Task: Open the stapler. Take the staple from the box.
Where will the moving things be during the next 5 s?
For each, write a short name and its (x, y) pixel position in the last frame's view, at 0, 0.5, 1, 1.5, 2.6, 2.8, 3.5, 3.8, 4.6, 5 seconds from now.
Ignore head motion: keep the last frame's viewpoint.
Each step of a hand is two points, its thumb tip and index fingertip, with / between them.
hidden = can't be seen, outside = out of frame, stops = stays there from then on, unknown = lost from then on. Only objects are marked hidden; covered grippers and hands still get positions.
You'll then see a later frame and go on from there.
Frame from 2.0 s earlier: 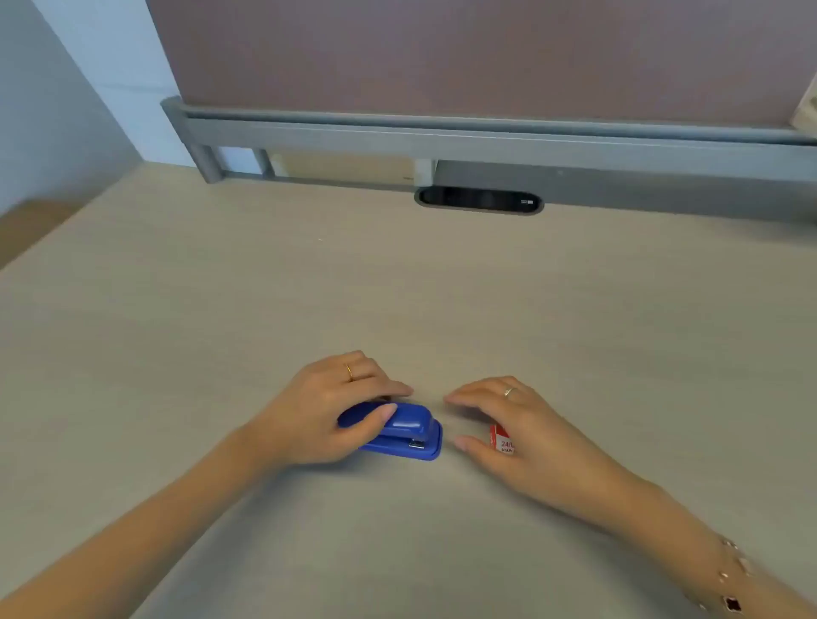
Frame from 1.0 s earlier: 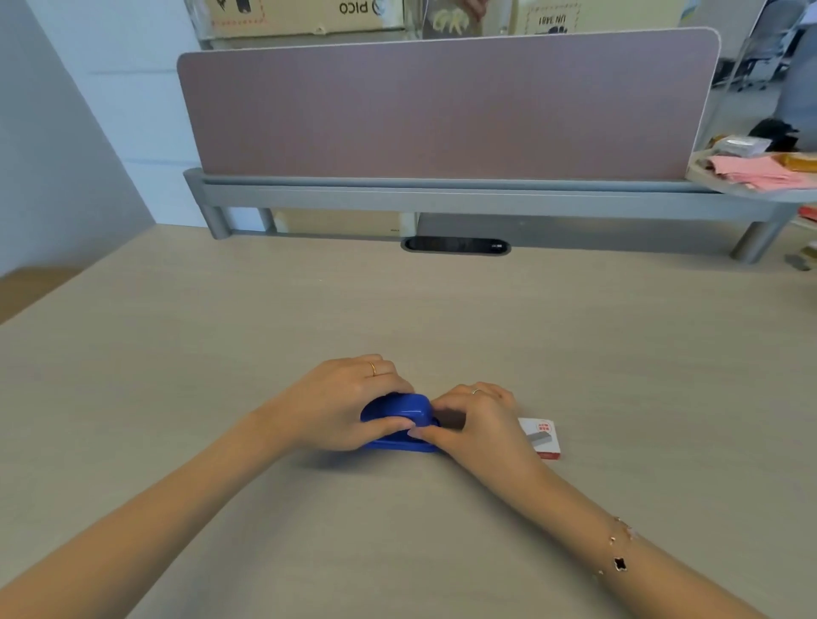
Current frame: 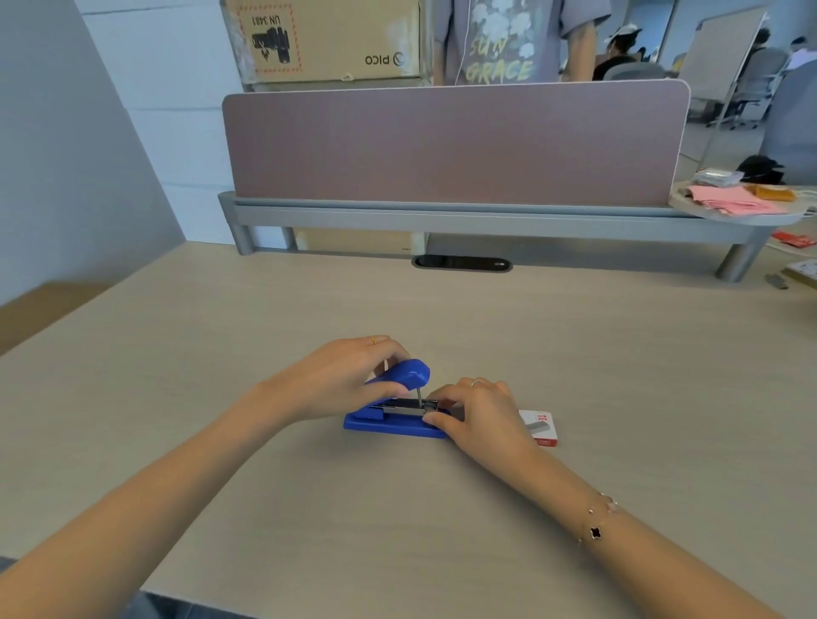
blue stapler: (397, 406) (359, 411) (362, 407) (360, 412) (369, 416) stops
left hand: (408, 385)/(411, 367) (359, 367)/(361, 346) (319, 368)/(317, 352) (298, 408)/(294, 392) (441, 419)/(445, 371) (484, 435)/(480, 386) (502, 438)/(488, 408) (499, 439)/(487, 410) (471, 434)/(468, 417) (484, 421)/(480, 400)
right hand: (424, 401)/(422, 392) (423, 400)/(419, 396) (424, 402)/(420, 402) (424, 402)/(420, 402) (477, 416)/(478, 379) (504, 430)/(507, 385) (515, 439)/(514, 404) (517, 441)/(513, 407) (522, 445)/(517, 410) (524, 442)/(521, 409)

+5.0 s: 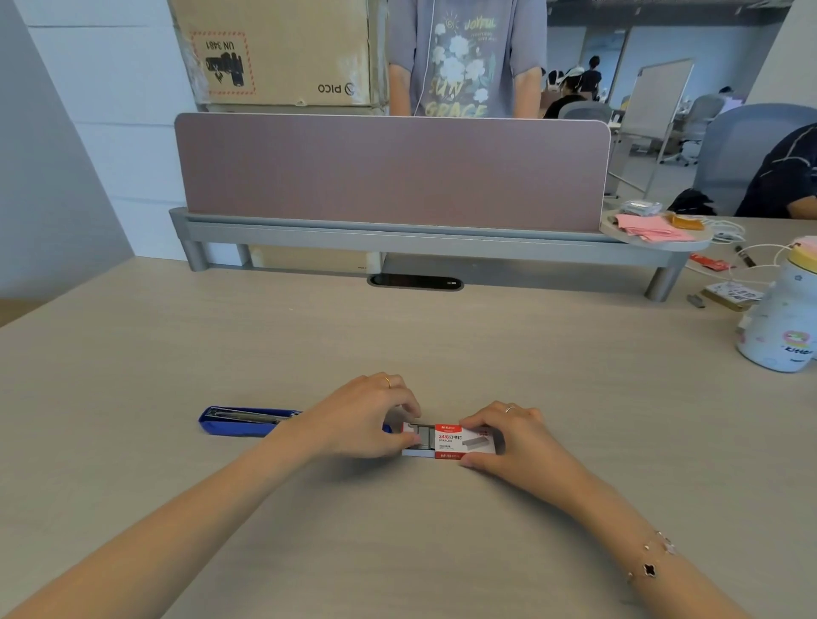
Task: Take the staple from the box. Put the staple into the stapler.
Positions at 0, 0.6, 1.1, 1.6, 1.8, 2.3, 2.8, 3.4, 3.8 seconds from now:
red and white staple box: (452, 442) (452, 441) (453, 442) (452, 443) (452, 443) (451, 443) (424, 447) stops
silver strip of staples: hidden hidden hidden (407, 437) (412, 439) (414, 432) (434, 412) (437, 416) (410, 416)
left hand: (421, 435)/(420, 415) (413, 434)/(415, 423) (406, 431)/(407, 428) (419, 424)/(411, 426) (420, 421)/(411, 425) (424, 406)/(419, 413) (432, 385)/(429, 398) (426, 401)/(423, 396) (402, 415)/(405, 401)
right hand: (458, 455)/(458, 422) (459, 454)/(457, 421) (459, 454)/(457, 423) (458, 454)/(456, 422) (458, 453)/(456, 421) (452, 459)/(456, 418) (429, 443)/(441, 420) (437, 421)/(440, 414) (411, 418)/(414, 410)

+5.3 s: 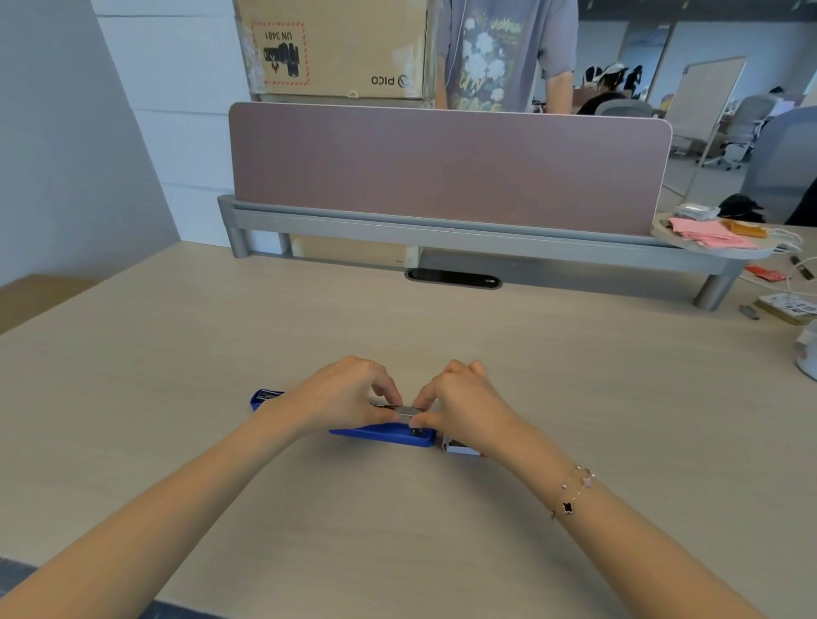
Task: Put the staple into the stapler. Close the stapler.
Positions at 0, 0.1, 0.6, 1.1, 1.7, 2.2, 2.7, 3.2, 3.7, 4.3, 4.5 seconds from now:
blue stapler: (373, 431) (373, 431) (349, 422) (339, 419) (349, 414) (376, 411) (392, 420) (390, 419) (388, 422) (382, 422) (381, 421)
left hand: (400, 411)/(403, 405) (400, 411)/(403, 405) (340, 429)/(354, 384) (269, 421)/(279, 396) (308, 362)/(315, 349) (373, 394)/(383, 366) (390, 413)/(404, 392) (386, 415)/(398, 396) (387, 419)/(399, 402) (361, 420)/(372, 389) (354, 427)/(360, 403)
right hand: (403, 413)/(407, 404) (406, 415)/(408, 405) (414, 430)/(418, 408) (412, 433)/(414, 413) (411, 434)/(416, 413) (412, 434)/(414, 409) (409, 429)/(416, 411) (415, 402)/(412, 384) (414, 411)/(414, 398) (414, 431)/(422, 391) (406, 439)/(415, 410)

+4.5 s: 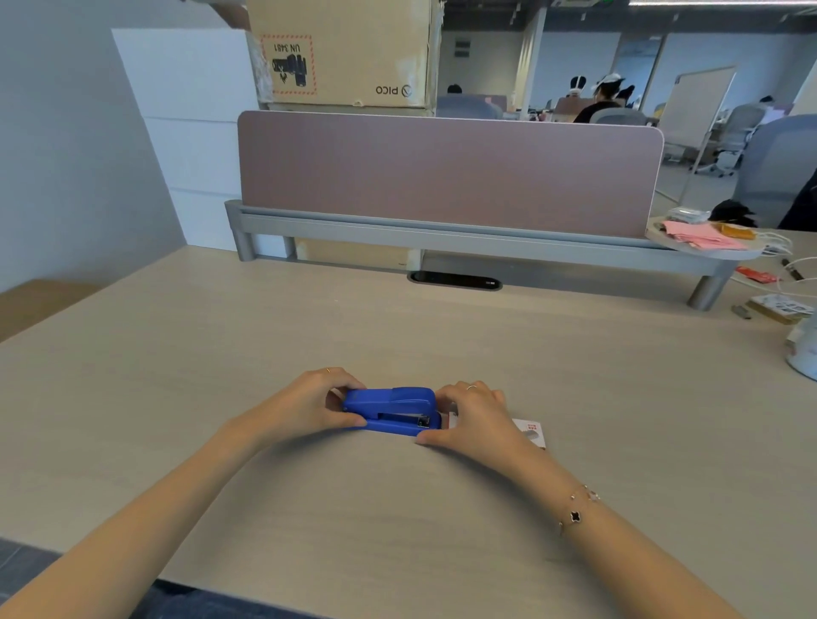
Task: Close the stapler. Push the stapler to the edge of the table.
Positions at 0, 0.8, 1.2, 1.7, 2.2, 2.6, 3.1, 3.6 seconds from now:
blue stapler: (392, 410) (397, 376) (433, 343) (458, 305) (468, 289) stops
left hand: (362, 421)/(368, 397) (371, 382)/(378, 370) (410, 345)/(414, 335) (438, 307)/(438, 301) (452, 293)/(451, 286) (454, 288)/(455, 281) (455, 289)/(455, 282) (444, 295)/(443, 274)
right hand: (413, 431)/(422, 404) (421, 388)/(432, 373) (455, 354)/(460, 342) (478, 312)/(480, 304) (486, 298)/(491, 292) (487, 293)/(491, 288) (487, 297)/(494, 290) (490, 301)/(492, 287)

